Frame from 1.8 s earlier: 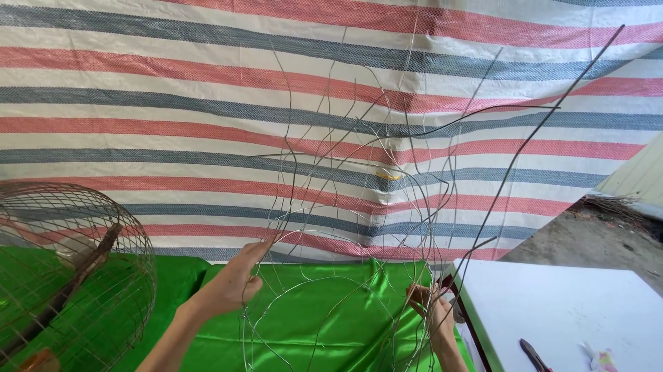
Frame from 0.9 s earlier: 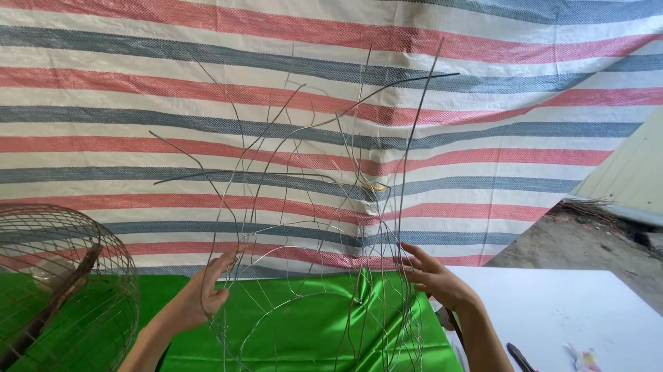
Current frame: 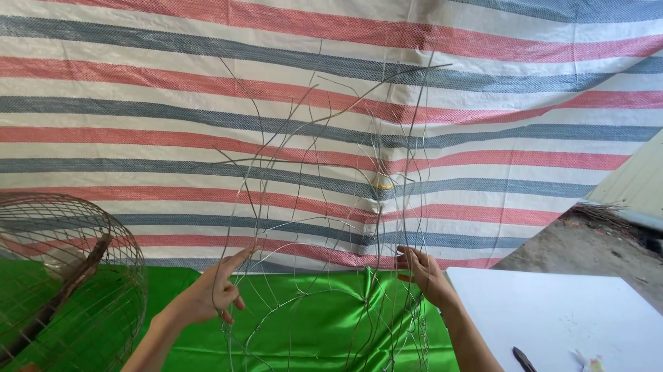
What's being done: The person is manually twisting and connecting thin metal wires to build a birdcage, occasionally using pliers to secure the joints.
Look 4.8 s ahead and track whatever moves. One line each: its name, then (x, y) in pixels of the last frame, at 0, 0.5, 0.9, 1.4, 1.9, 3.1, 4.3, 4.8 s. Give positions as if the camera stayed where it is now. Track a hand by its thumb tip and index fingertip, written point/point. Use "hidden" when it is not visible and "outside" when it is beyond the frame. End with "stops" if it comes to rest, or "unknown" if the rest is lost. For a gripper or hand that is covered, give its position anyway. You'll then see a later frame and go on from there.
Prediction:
unfinished silver wire cage frame: (323, 246) (327, 244) (325, 243) (324, 244) (330, 245) (320, 233) (317, 240) (320, 251)
left hand: (237, 290)/(253, 244) (242, 264)/(243, 245) (224, 262)/(229, 259) (237, 296)/(242, 283) (241, 295)/(246, 287) (214, 282)/(215, 271) (229, 330)/(236, 326) (219, 340)/(225, 334)

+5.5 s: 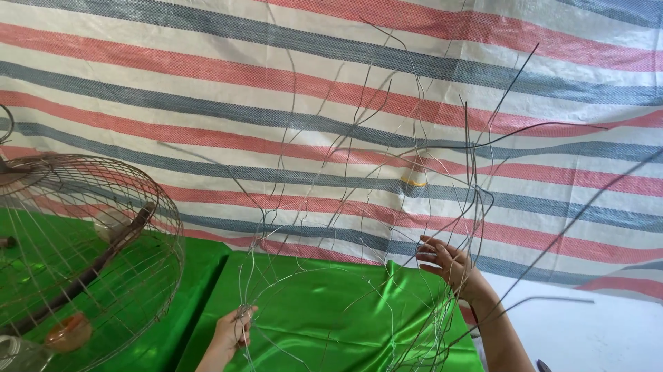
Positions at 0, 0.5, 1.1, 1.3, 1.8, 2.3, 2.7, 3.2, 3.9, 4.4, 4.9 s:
unfinished silver wire cage frame: (357, 238) (356, 235) (356, 220) (354, 219) (364, 220) (375, 221) (376, 218) (338, 212) (319, 236) (344, 240) (332, 234)
left hand: (252, 311)/(256, 308) (251, 312)/(251, 310) (235, 296)/(241, 288) (252, 301)/(241, 281) (246, 291)/(236, 272) (285, 321)/(278, 299) (278, 319)/(283, 318) (232, 280)/(237, 279) (392, 332)/(387, 306) (296, 261)/(298, 233) (448, 341)/(425, 284)
right hand: (437, 247)/(422, 238) (431, 244)/(416, 236) (443, 232)/(423, 224) (455, 228)/(432, 223) (450, 236)/(433, 230) (458, 243)/(443, 239) (463, 238)/(447, 234) (436, 249)/(426, 246) (410, 276)/(412, 266) (415, 277)/(413, 268) (412, 276)/(403, 284)

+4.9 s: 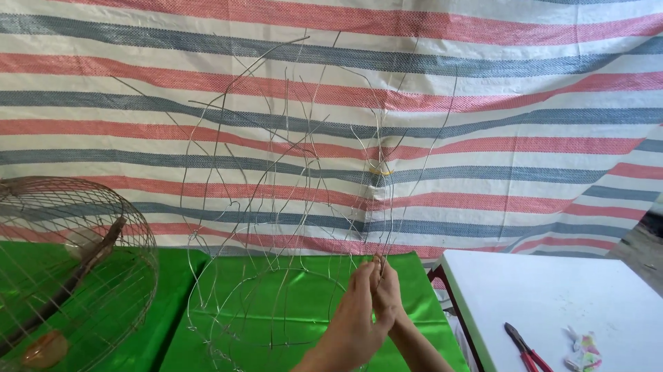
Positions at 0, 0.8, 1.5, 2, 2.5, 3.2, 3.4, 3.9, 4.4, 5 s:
unfinished silver wire cage frame: (288, 229) (280, 229) (272, 232) (276, 234) (276, 235) (258, 231) (258, 228) (240, 224) (233, 222) (258, 231)
left hand: (393, 312)/(371, 264) (377, 277)/(365, 261) (363, 273)/(367, 264) (364, 273)/(370, 267) (362, 275)/(368, 269) (353, 275)/(359, 266) (352, 275)/(358, 265) (342, 277)/(353, 269) (328, 273)/(340, 263) (345, 280)/(354, 271)
right hand: (371, 261)/(365, 270) (383, 311)/(381, 289) (373, 285)/(359, 292) (370, 279)/(359, 286) (375, 284)/(371, 291) (349, 288)/(359, 273) (356, 284)/(360, 274) (352, 275)/(351, 262) (348, 268)/(347, 261) (366, 256)/(354, 258)

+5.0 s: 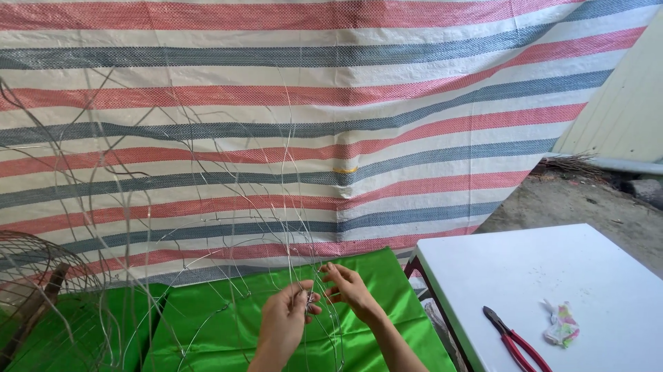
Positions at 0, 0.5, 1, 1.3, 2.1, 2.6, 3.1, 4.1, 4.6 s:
unfinished silver wire cage frame: (212, 256) (225, 256) (229, 252) (232, 252) (230, 253) (235, 260) (237, 255) stops
left hand: (306, 299)/(316, 286) (315, 299)/(325, 291) (313, 298)/(322, 291) (317, 297)/(327, 292) (314, 295)/(323, 289) (338, 299)/(318, 277) unknown
right hand: (329, 267)/(319, 270) (330, 254)/(329, 275) (328, 255)/(339, 275) (332, 250)/(343, 281) (336, 256)/(349, 279) (340, 286)/(332, 262) (335, 326)/(345, 281) (324, 294)/(321, 267) (345, 273)/(335, 249)

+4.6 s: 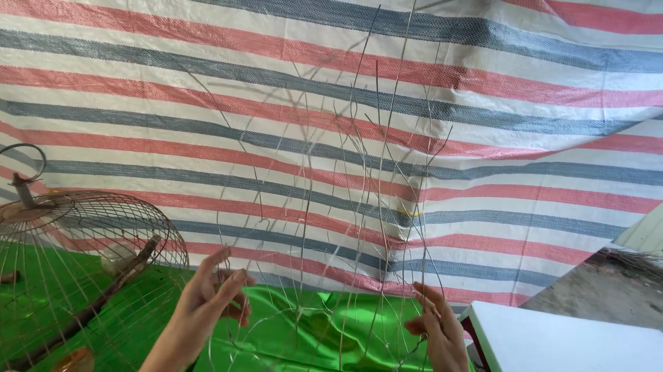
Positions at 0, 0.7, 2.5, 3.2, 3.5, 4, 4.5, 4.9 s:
unfinished silver wire cage frame: (326, 263) (342, 277) (316, 286) (321, 284) (325, 282) (317, 278) (326, 278) (334, 283)
left hand: (235, 277)/(235, 250) (254, 352)/(251, 318) unknown
right hand: (427, 310)/(418, 284) (445, 317)/(441, 308) (430, 323)/(428, 314) (434, 328)/(426, 322) (424, 315)/(418, 308) (406, 309)/(405, 293) (414, 303)/(412, 297) (432, 304)/(431, 299)

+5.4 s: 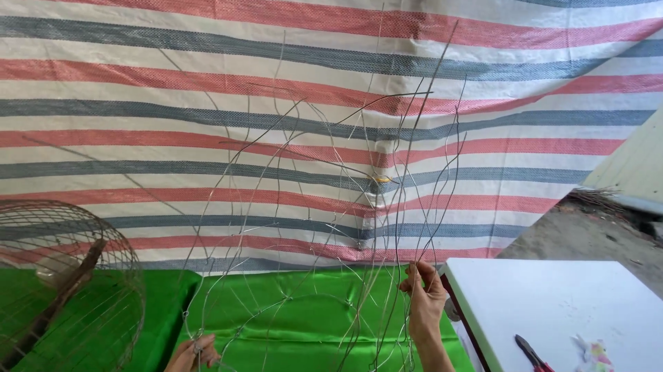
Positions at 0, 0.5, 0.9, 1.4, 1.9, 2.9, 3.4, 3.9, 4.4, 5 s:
unfinished silver wire cage frame: (309, 256) (308, 252) (315, 249) (324, 250) (323, 251) (330, 250) (318, 244) (335, 250) stops
left hand: (212, 335)/(208, 353) (183, 261)/(208, 265) (212, 244)/(227, 250) (214, 254)/(225, 251) (219, 265)/(231, 272) (235, 268)/(221, 296) (212, 264)/(222, 264) (236, 266)/(253, 245) (236, 282)/(251, 252) (237, 282)/(255, 260)
right hand: (413, 271)/(412, 263) (402, 272)/(401, 265) (412, 270)/(409, 267) (422, 268)/(423, 261) (419, 266)/(421, 260) (419, 266)/(418, 262) (410, 269)/(409, 258) (422, 270)/(417, 264) (425, 270)/(420, 263) (428, 271)/(425, 265)

